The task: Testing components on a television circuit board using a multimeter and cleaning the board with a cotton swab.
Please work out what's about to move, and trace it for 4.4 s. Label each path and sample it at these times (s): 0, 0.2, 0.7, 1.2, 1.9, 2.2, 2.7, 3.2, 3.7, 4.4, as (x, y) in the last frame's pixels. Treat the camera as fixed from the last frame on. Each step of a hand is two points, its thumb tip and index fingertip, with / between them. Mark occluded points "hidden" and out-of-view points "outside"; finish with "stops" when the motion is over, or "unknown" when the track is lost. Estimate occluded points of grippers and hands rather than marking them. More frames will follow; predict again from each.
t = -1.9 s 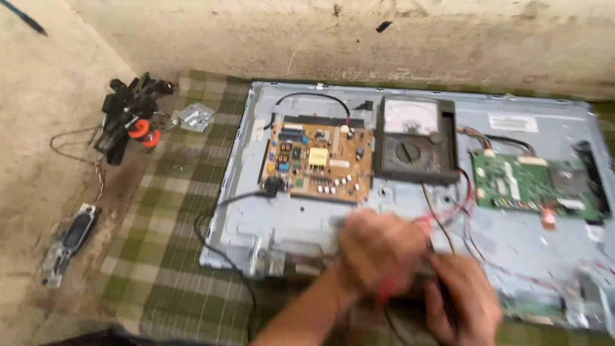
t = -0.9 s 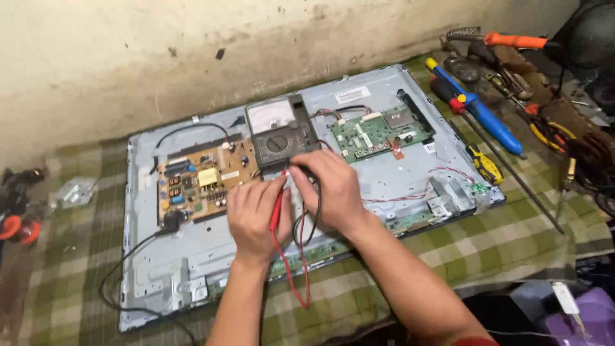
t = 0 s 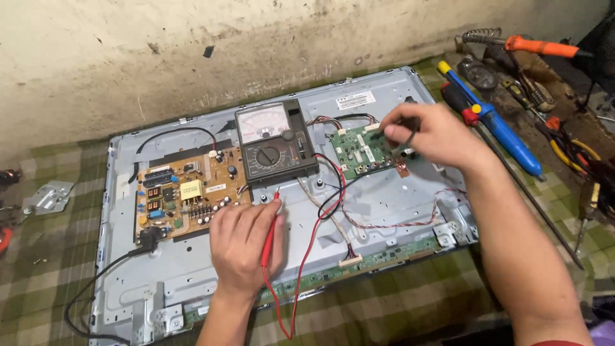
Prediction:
red multimeter probe: (270, 234) (273, 235) (279, 235) (285, 234) stops
black multimeter probe: (392, 128) (397, 126) (402, 133) (401, 136) (400, 137) (401, 137) (403, 137) (405, 135) (404, 135) (408, 132)
left hand: (282, 216)/(277, 204) (287, 215)/(281, 207) (293, 218)/(287, 207) (297, 218)/(294, 208) stops
right hand: (387, 134)/(383, 133) (402, 127)/(393, 125) (388, 138)/(386, 139) (388, 139)/(387, 144) (389, 140)/(386, 142) (390, 138)/(386, 140) (391, 141)/(389, 144) (393, 140)/(392, 144) (392, 138)/(390, 141) (399, 137)/(396, 141)

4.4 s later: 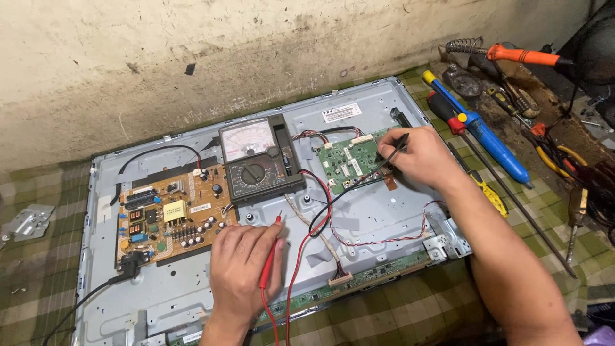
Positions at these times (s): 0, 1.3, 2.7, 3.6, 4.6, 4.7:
black multimeter probe: (394, 143) (398, 140) (402, 137) (411, 133) (411, 135) (417, 132)
right hand: (385, 149)/(382, 152) (386, 142)/(388, 146) (393, 138)/(391, 141) (399, 128)/(401, 136) (395, 129)/(398, 132) (402, 126)/(404, 128)

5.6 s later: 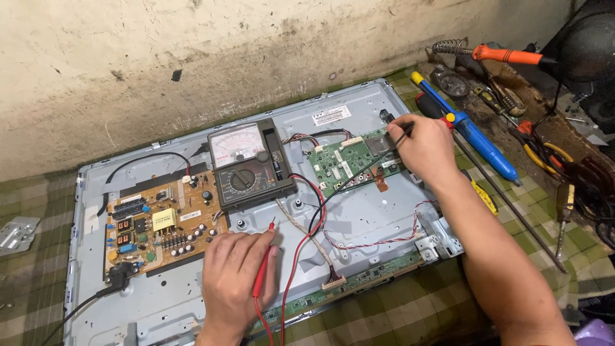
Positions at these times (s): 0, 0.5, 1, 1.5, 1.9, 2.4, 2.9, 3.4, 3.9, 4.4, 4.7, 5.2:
black multimeter probe: (404, 134) (393, 135) (357, 169) stops
white cotton wad: hidden hidden hidden hidden hidden hidden (557, 110) (354, 144) (360, 146) (376, 140) (375, 134) (377, 133)
right hand: (390, 127)/(394, 129) (383, 134)/(385, 132) (481, 197)/(453, 183) outside outside unknown

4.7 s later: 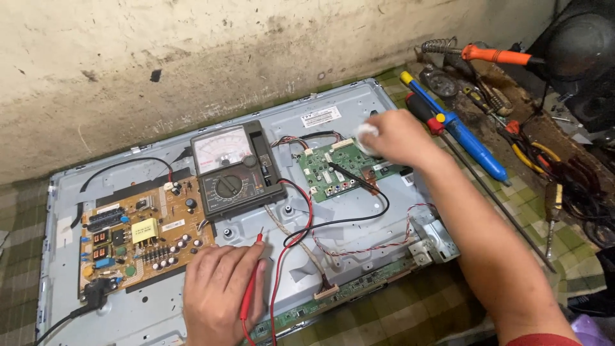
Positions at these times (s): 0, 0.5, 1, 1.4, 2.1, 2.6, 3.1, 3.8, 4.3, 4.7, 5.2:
white cotton wad: (366, 136) (368, 134) (369, 134) (375, 120) (358, 146) (363, 139) (350, 148) (346, 136) (313, 150) (315, 150) (317, 159)
right hand: (362, 138)/(362, 130) (372, 136)/(367, 141) (372, 132)/(368, 141) (375, 122)/(379, 129) (355, 151)/(357, 151) (362, 143)/(365, 141) (346, 155)/(342, 148) (347, 139)/(340, 130) (332, 149)/(328, 149) (331, 152)/(314, 148) (323, 161)/(319, 160)

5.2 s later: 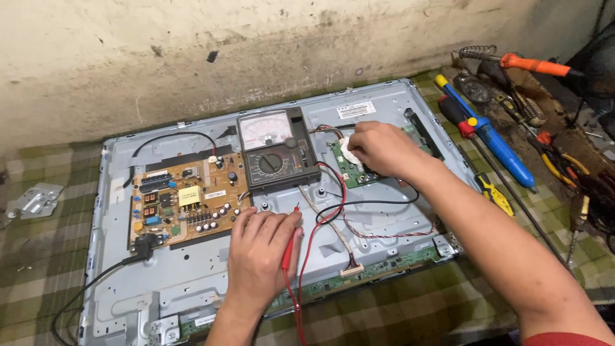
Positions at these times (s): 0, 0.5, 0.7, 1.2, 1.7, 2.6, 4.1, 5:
white cotton wad: (350, 150) (356, 144) (356, 143) (358, 142) (372, 133) (428, 94) (395, 131) (391, 116)
right hand: (355, 151)/(352, 151) (360, 145)/(354, 142) (362, 143)/(356, 143) (363, 143)/(356, 140) (380, 125)/(374, 128) (437, 90)/(436, 92) (406, 132)/(391, 131) (387, 114)/(391, 106)

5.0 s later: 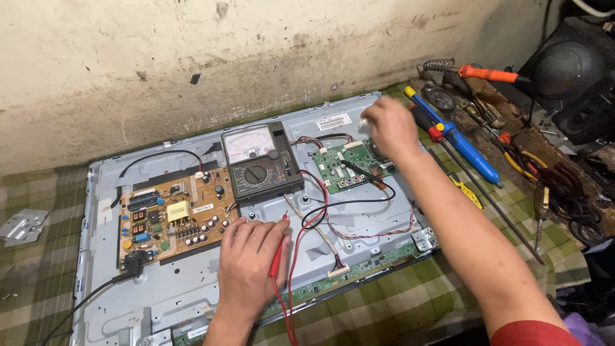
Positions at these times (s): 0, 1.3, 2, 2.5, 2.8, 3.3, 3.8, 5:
white cotton wad: (365, 125) (396, 99) (382, 111) (373, 119) (365, 135) (373, 119) (370, 130) (367, 98)
right hand: (362, 123)/(365, 117) (409, 93)/(402, 89) (384, 142)/(384, 137) (383, 113)/(386, 118) (385, 139)/(379, 138) (374, 118)/(382, 118) (384, 134)/(382, 130) (377, 99)/(374, 92)

